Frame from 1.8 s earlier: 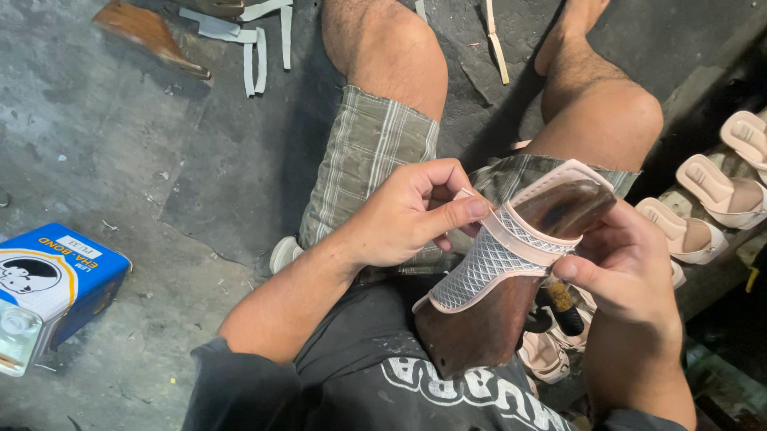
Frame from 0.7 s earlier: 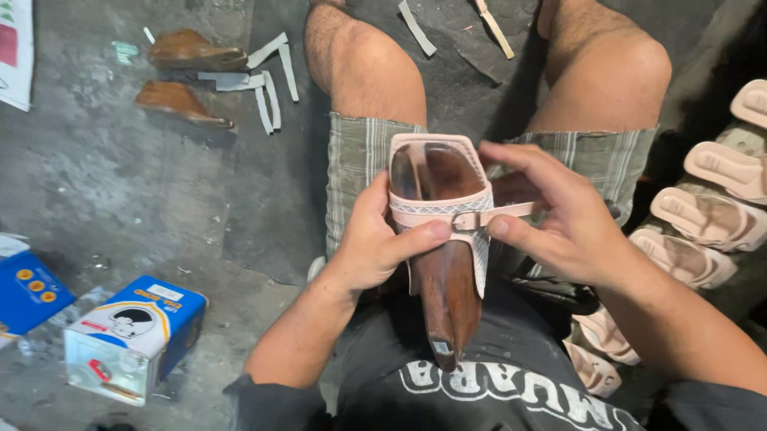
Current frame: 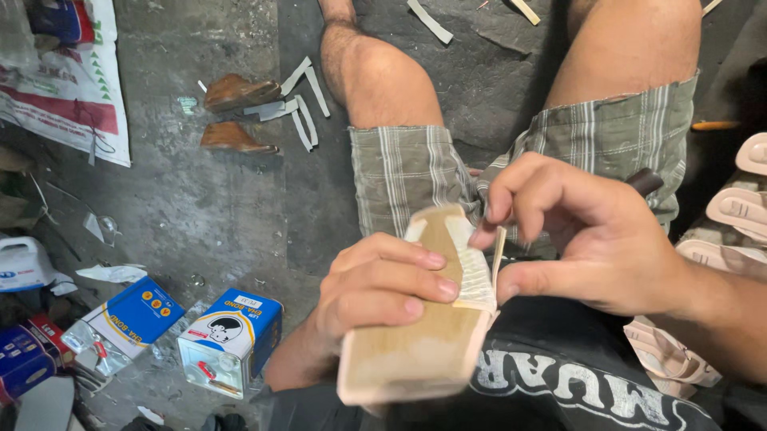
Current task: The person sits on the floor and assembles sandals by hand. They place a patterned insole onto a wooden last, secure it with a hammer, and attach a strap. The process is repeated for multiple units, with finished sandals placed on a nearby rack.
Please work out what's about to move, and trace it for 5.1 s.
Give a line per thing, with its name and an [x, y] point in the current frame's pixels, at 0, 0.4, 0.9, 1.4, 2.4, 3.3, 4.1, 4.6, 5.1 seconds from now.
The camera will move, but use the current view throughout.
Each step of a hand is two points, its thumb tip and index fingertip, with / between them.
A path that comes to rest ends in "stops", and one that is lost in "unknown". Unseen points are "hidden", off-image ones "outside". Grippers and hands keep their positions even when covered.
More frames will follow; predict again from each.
dark brown wooden shoe last: [413, 323] [410, 290] [405, 249] [504, 248] [312, 163] [478, 207] [482, 225] [490, 227] [446, 233]
pink sandal with mesh upper: [425, 305] [429, 292] [414, 232] [515, 199] [310, 134] [474, 170] [473, 196] [489, 197] [461, 210]
pink buckle strap: [497, 257] [454, 282] [438, 261] [519, 191] [302, 124] [476, 157] [474, 184] [491, 185] [457, 201]
pink buckle strap: hidden hidden hidden hidden [657, 70] hidden [448, 268] [460, 263] [455, 279]
left hand: [441, 331]/[409, 305] [438, 318]/[427, 334] [431, 278]/[383, 188] [451, 249]/[529, 250] [284, 181]/[338, 155] [445, 230]/[491, 196] [426, 302]/[478, 194] [459, 258]/[472, 209] [399, 260]/[458, 231]
right hand: [515, 285]/[521, 242] [487, 306]/[459, 280] [478, 250]/[427, 169] [559, 126]/[540, 95] [619, 66]/[627, 72] outside [509, 272]/[489, 255] [511, 279]/[496, 262] [520, 283]/[513, 272]

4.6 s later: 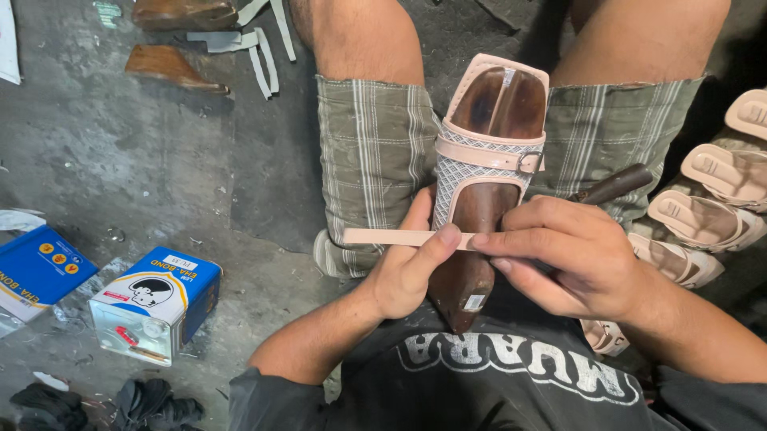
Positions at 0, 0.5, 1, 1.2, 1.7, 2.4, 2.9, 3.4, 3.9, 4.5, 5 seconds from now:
dark brown wooden shoe last: [483, 204] [425, 211] [397, 217] [386, 225] [304, 201] [553, 247] [581, 279] [612, 298] [492, 116] hidden hidden
pink sandal with mesh upper: [485, 170] [445, 185] [427, 201] [422, 209] [394, 236] [548, 205] [578, 221] [644, 278] [501, 110] [474, 91] [483, 92]
pink buckle strap: [489, 157] [442, 174] [417, 183] [409, 200] [421, 314] [561, 178] [615, 193] [702, 279] [557, 87] [560, 54] [569, 57]
pink buckle strap: [449, 241] [434, 259] [413, 266] [404, 280] [456, 272] [533, 260] [556, 276] [556, 326] [457, 93] [455, 75] [464, 77]
left hand: [451, 236]/[460, 184] [377, 235]/[438, 207] [346, 234]/[424, 202] [340, 242]/[437, 213] [350, 261]/[449, 227] [513, 259]/[487, 230] [489, 244]/[500, 249] [525, 300]/[540, 262] [459, 130]/[450, 72] [408, 79]/[385, 62] [415, 80]/[392, 64]
right hand: [505, 260]/[492, 241] [505, 264]/[498, 253] [493, 265]/[481, 258] [492, 274]/[478, 265] [480, 307]/[449, 192] [642, 90]/[597, 118] [696, 125]/[627, 153] outside/[751, 214] [716, 159]/[714, 158] [459, 128]/[458, 108] [467, 119]/[474, 113]

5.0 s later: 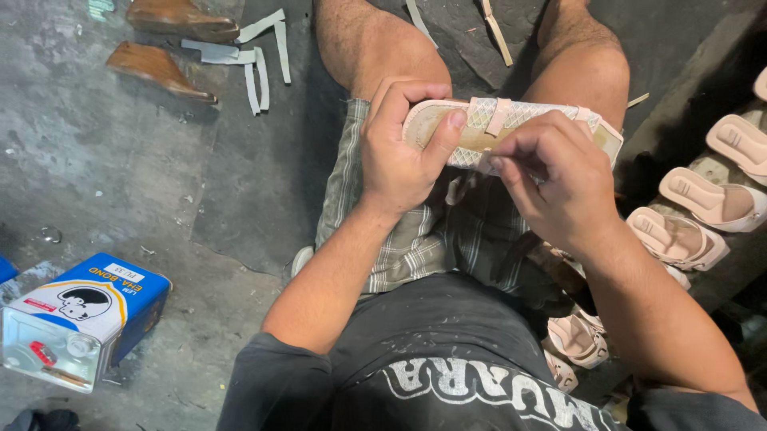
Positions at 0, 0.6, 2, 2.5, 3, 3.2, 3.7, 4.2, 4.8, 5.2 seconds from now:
dark brown wooden shoe last: hidden [510, 129] [505, 126] [537, 121] [507, 139] [507, 139] [507, 139] [507, 139] [531, 131] [537, 133]
pink sandal with mesh upper: [509, 134] [525, 135] [525, 136] [567, 129] [542, 154] [542, 154] [542, 154] [542, 154] [563, 141] [567, 146]
pink buckle strap: [585, 119] [592, 118] [591, 121] [633, 114] [607, 137] [607, 137] [607, 137] [607, 137] [644, 125] [636, 129]
pink buckle strap: [497, 117] [511, 110] [509, 113] [544, 106] [529, 130] [529, 130] [529, 130] [529, 130] [554, 121] [551, 119]
cobbler's hammer with wooden handle: [569, 264] [569, 264] [551, 204] [698, 324] [623, 252] [639, 254] [650, 272] [756, 208] [704, 140] [537, 219]
grey flat strip: [283, 51] [283, 51] [283, 51] [283, 51] [283, 51] [283, 51] [290, 72] [580, 201] [564, 157] [558, 155]
left hand: [459, 112]/[439, 93] [460, 109]/[445, 86] [454, 118]/[441, 101] [476, 104]/[463, 87] [328, 79]/[327, 76] [322, 101]/[318, 100] [313, 89]/[305, 93] [489, 198]/[517, 179] [510, 144]/[464, 96] [512, 138]/[465, 93]
right hand: [493, 154]/[504, 150] [540, 257]/[581, 226] [568, 238]/[568, 227] [670, 279]/[627, 255] [641, 265]/[602, 241] [653, 272]/[601, 256] [591, 265]/[577, 277] [624, 224]/[671, 224] [625, 164]/[655, 158] [548, 248]/[556, 235]

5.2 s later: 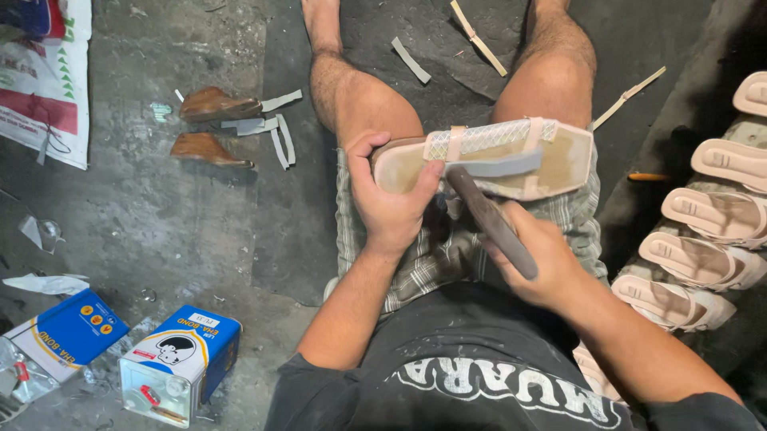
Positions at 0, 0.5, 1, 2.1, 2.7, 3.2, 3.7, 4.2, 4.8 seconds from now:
dark brown wooden shoe last: [461, 153] [458, 147] [471, 154] [445, 260] [505, 283] stops
pink sandal with mesh upper: [482, 162] [481, 156] [500, 166] [317, 115] outside outside outside outside outside
pink buckle strap: [533, 134] [528, 129] [539, 144] [300, 52] outside outside outside outside hidden
pink buckle strap: [455, 144] [449, 142] [460, 151] [343, 126] [655, 204] outside outside outside hidden
cobbler's hammer with wooden handle: [497, 227] [612, 299] [561, 222] [587, 303] stops
grey flat strip: [494, 166] [477, 161] [471, 173] hidden hidden hidden hidden hidden hidden
left hand: [437, 164]/[384, 138] [428, 165]/[376, 137] [433, 165]/[385, 131] [234, 82]/[350, 32] [605, 48]/[660, 39] [540, 34]/[531, 20] outside outside [647, 159]/[664, 84]
right hand: [503, 254]/[509, 240] [536, 258]/[521, 230] [555, 242]/[553, 237] [480, 325]/[482, 255] [585, 286]/[597, 232] outside outside outside [648, 425]/[659, 400]

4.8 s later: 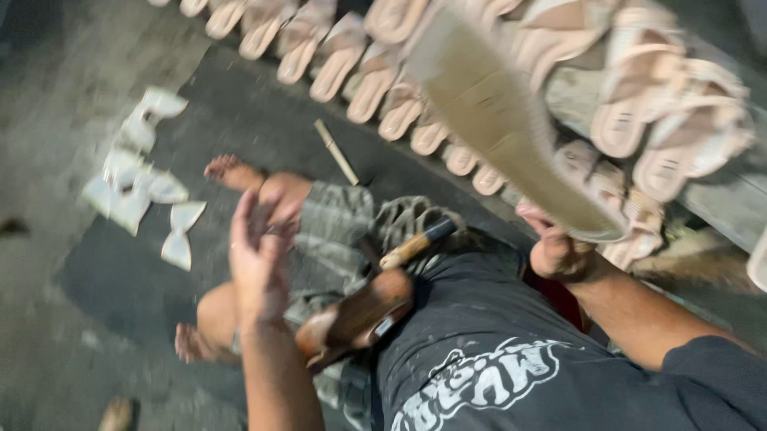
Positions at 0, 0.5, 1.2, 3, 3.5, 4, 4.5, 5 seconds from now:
dark brown wooden shoe last: [357, 317] [341, 334] [351, 295] [306, 238] [311, 249] [316, 259] [336, 279] [387, 308]
pink insole with tan underside: [509, 132] outside outside [208, 221] [201, 233] [184, 250] [130, 331] [180, 389]
white mesh upper with pink trim: [150, 116] [150, 116] [150, 116] [150, 116] [139, 117] [142, 131] [146, 155] [239, 292]
left hand: [264, 244]/[247, 195] outside/[234, 372] [302, 321]/[333, 251] [297, 239]/[299, 240] [300, 249]/[302, 249] [305, 261]/[305, 261] [325, 276]/[317, 274] [345, 301]/[325, 293]
right hand: [543, 225]/[524, 204] [400, 313]/[346, 310] [321, 262]/[296, 258] unknown

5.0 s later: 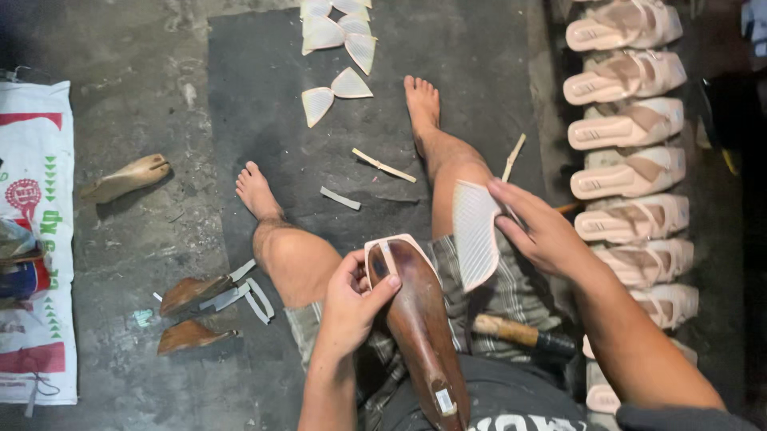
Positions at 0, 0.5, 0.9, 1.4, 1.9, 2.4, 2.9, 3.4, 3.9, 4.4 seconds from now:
dark brown wooden shoe last: [419, 329] [424, 356] [422, 368] [426, 360] [427, 361] [426, 370] [447, 371] [435, 372] [402, 388] [412, 397]
pink insole with tan underside: [389, 254] [388, 273] [393, 274] [401, 275] [402, 274] [402, 276] [422, 271] [409, 275] [381, 303] [392, 318]
white mesh upper with pink trim: [477, 230] [477, 215] [390, 350] [412, 335] [414, 338] [415, 346] [405, 353] [406, 352] [415, 362] [423, 373]
left hand: [395, 284]/[381, 257] [406, 307]/[396, 267] [383, 304]/[403, 270] [402, 337]/[401, 277] [394, 343]/[400, 279] [389, 348]/[384, 298] [374, 320]/[391, 311] [374, 332]/[376, 319] [395, 369]/[393, 311] [416, 385]/[412, 338]
right hand: [519, 224]/[517, 192] [513, 226]/[522, 195] [446, 341]/[428, 313] [471, 300]/[470, 298] [480, 296]/[480, 292] [492, 297]/[495, 295] [492, 296]/[490, 297] [482, 300]/[482, 294] [474, 323]/[479, 316] [462, 324]/[462, 313]

